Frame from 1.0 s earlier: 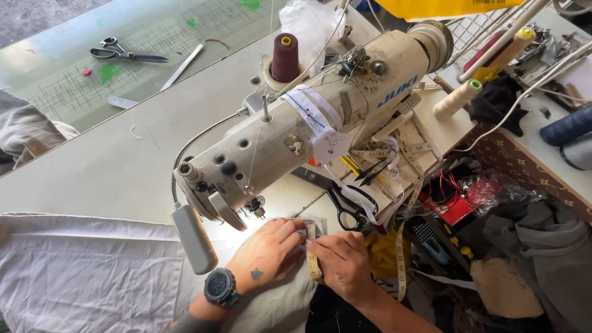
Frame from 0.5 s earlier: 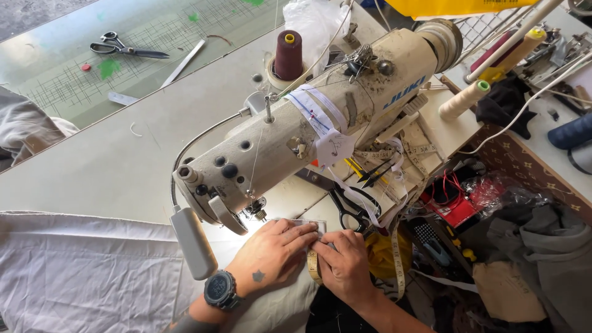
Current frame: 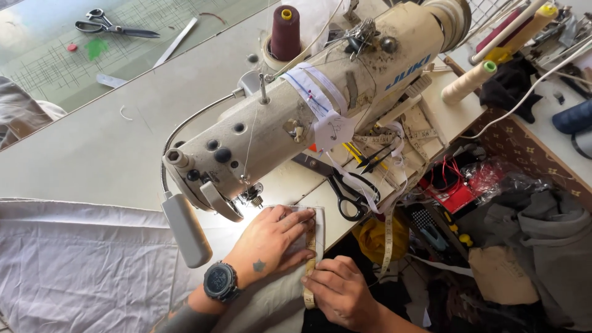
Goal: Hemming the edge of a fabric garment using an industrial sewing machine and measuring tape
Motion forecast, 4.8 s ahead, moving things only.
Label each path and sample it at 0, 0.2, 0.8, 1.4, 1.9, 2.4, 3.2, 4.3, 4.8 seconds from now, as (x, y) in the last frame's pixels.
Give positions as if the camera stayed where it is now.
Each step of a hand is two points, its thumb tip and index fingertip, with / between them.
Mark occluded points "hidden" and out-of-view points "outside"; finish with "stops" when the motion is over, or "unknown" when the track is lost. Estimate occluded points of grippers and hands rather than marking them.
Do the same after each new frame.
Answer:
yellow measuring tape: (309, 282) (312, 278) (311, 275) (311, 274) (309, 272) (308, 271) (308, 270) (315, 271) (313, 267)
light grey fabric garment: (139, 268) (151, 258) (146, 263) (139, 263) (139, 264) (141, 272) (144, 269) (149, 279) (147, 279)
left hand: (314, 252)/(303, 231) (316, 253)/(304, 231) (316, 257)/(306, 229) (312, 249)/(311, 225) (310, 247)/(310, 222) (308, 247)/(305, 222) (311, 265)/(305, 217) (316, 250)/(304, 214) (307, 240)/(305, 216)
right hand: (314, 287)/(302, 280) (342, 273)/(326, 265) (384, 164)/(377, 145) (324, 274)/(307, 266) (319, 270)/(307, 262) (311, 268)/(305, 263) (346, 248)/(350, 248) (323, 282)/(326, 299) (314, 260)/(317, 238)

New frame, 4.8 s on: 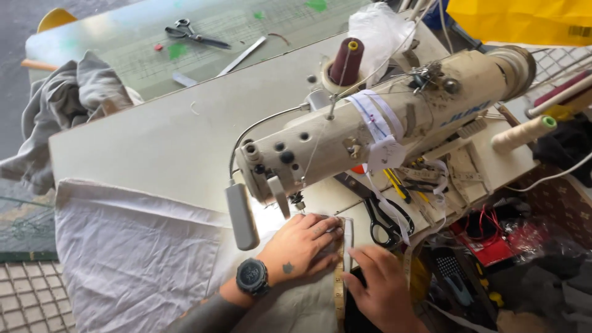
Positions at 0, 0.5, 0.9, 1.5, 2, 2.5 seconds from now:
yellow measuring tape: (339, 285) (327, 283) (326, 273) stops
light grey fabric garment: (190, 259) (206, 283) (203, 280) (201, 271) (203, 274) (191, 264)
left hand: (339, 257)/(340, 233) (206, 238)/(207, 210) (210, 212)/(205, 215) (212, 209)/(210, 212) (236, 208)/(230, 213) (316, 240)/(318, 236)
right hand: (341, 278)/(347, 257) (319, 270)/(326, 255) (320, 268)/(326, 252) (319, 270)/(324, 255) (320, 268)/(325, 253) (333, 278)/(324, 250)

